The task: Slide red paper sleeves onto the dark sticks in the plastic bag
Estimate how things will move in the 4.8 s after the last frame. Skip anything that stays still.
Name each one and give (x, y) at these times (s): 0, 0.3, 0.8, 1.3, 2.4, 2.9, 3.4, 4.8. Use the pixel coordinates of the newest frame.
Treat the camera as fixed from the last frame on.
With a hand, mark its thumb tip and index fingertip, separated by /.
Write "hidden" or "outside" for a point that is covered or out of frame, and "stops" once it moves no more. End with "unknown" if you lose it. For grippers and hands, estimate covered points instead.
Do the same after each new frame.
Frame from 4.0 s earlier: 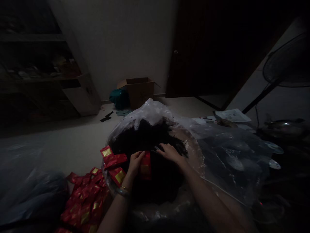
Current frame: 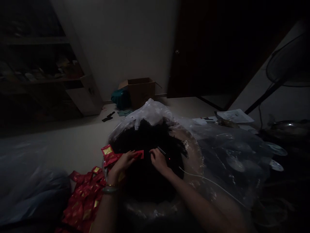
red foil pouch: hidden (131, 151) (145, 162) (145, 166) (149, 168) (150, 165) (143, 159) (132, 155)
right hand: (152, 155)/(148, 153) (158, 161)/(153, 153) (149, 155)/(144, 146) (146, 155)/(147, 156) (148, 164)/(148, 168) unknown

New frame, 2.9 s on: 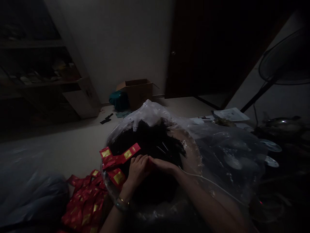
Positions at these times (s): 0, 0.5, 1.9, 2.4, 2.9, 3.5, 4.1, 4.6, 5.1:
red foil pouch: (149, 166) (142, 161) (131, 157) (132, 157) (134, 157) (136, 157) (139, 152) (139, 153) (133, 154)
left hand: (148, 167)/(150, 158) (144, 163)/(142, 156) (137, 157)/(128, 152) unknown

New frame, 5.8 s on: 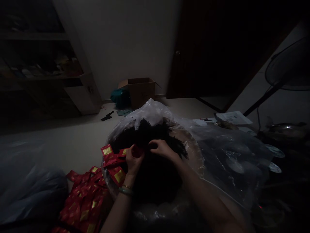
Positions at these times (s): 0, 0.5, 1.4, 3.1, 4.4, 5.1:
red foil pouch: (137, 152) (138, 152) (140, 151) (144, 151) (144, 150) (146, 153)
right hand: (151, 150)/(147, 145) (144, 147)/(140, 141) (147, 149)/(141, 147) (145, 149)/(142, 146) (149, 147)/(147, 147) (151, 152)/(146, 152)

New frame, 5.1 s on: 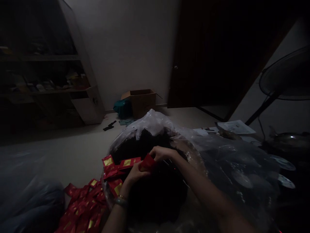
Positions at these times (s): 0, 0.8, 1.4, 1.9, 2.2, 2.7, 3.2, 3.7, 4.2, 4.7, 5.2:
red foil pouch: (147, 164) (144, 162) (144, 165) (144, 164) (146, 170) (146, 171) (147, 169) (146, 167) (147, 169) stops
black corded heat sealer: (169, 164) (169, 164) (169, 164) (169, 164) (169, 164) (169, 164) (168, 161) (167, 158) (156, 159) (153, 160) (155, 154)
left hand: (151, 175)/(150, 166) (149, 169)/(147, 163) (150, 169)/(149, 163) (147, 165)/(146, 160) (143, 160)/(144, 163) (152, 169)/(150, 164) (154, 171)/(150, 165) (153, 170)/(150, 163) (154, 171)/(151, 165) (155, 173)/(152, 165) (156, 175)/(154, 167)
right hand: (152, 163)/(148, 163) (148, 153)/(146, 151) (146, 170)/(144, 166) (146, 165)/(150, 167) (147, 160)/(146, 156) (146, 159)/(147, 159) (158, 155)/(158, 152) (169, 165)/(169, 157) (157, 166)/(153, 156) (153, 164)/(151, 161) (155, 159)/(153, 156)

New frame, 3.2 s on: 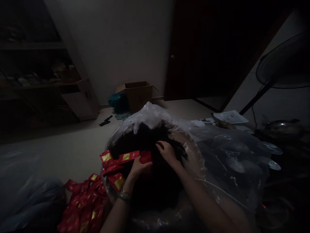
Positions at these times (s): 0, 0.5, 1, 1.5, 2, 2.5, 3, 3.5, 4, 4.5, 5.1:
red foil pouch: (146, 162) (145, 160) (146, 162) (147, 163) (149, 162) (148, 163) (148, 163) (147, 161) (147, 166) (146, 170) (149, 167)
black corded heat sealer: (166, 153) (166, 151) (155, 152) (152, 153) (154, 147) (153, 152) (153, 152) (155, 149) hidden hidden hidden
left hand: (153, 163)/(149, 158) (153, 162)/(149, 156) (153, 164)/(150, 158) (154, 165)/(150, 158) (155, 167)/(153, 160) (155, 166)/(152, 159) (155, 166)/(152, 159) (153, 161)/(150, 157) (147, 155)/(146, 154) (143, 154)/(143, 162) (140, 152)/(144, 159)
right hand: (156, 148)/(156, 145) (167, 157)/(167, 150) (156, 159)/(152, 149) (152, 157)/(150, 154) (154, 152)/(152, 149) (153, 156)/(151, 153) (154, 156)/(151, 152) (155, 154)/(153, 149) (149, 154)/(148, 152) (148, 156)/(146, 159) (150, 153)/(151, 155)

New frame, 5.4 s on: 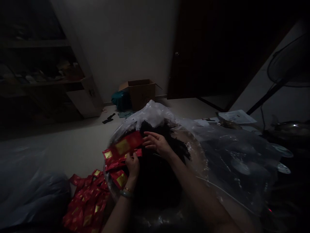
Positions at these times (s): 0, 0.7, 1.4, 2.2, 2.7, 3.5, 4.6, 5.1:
red foil pouch: (133, 154) (131, 154) (133, 153) (140, 152) (150, 161) (156, 167) (140, 159) (150, 165)
left hand: (134, 151)/(135, 148) (141, 154)/(140, 153) (138, 156)/(138, 153) (136, 152)/(137, 154) (146, 155)/(148, 157) (148, 166)/(150, 156) (143, 160)/(140, 151) (147, 166)/(147, 160)
right hand: (150, 135)/(148, 133) (150, 155)/(147, 155) (149, 159)/(144, 156) (145, 157)/(140, 150) (144, 165)/(144, 167) (152, 155)/(145, 163) (160, 152)/(156, 149) (148, 166)/(151, 163)

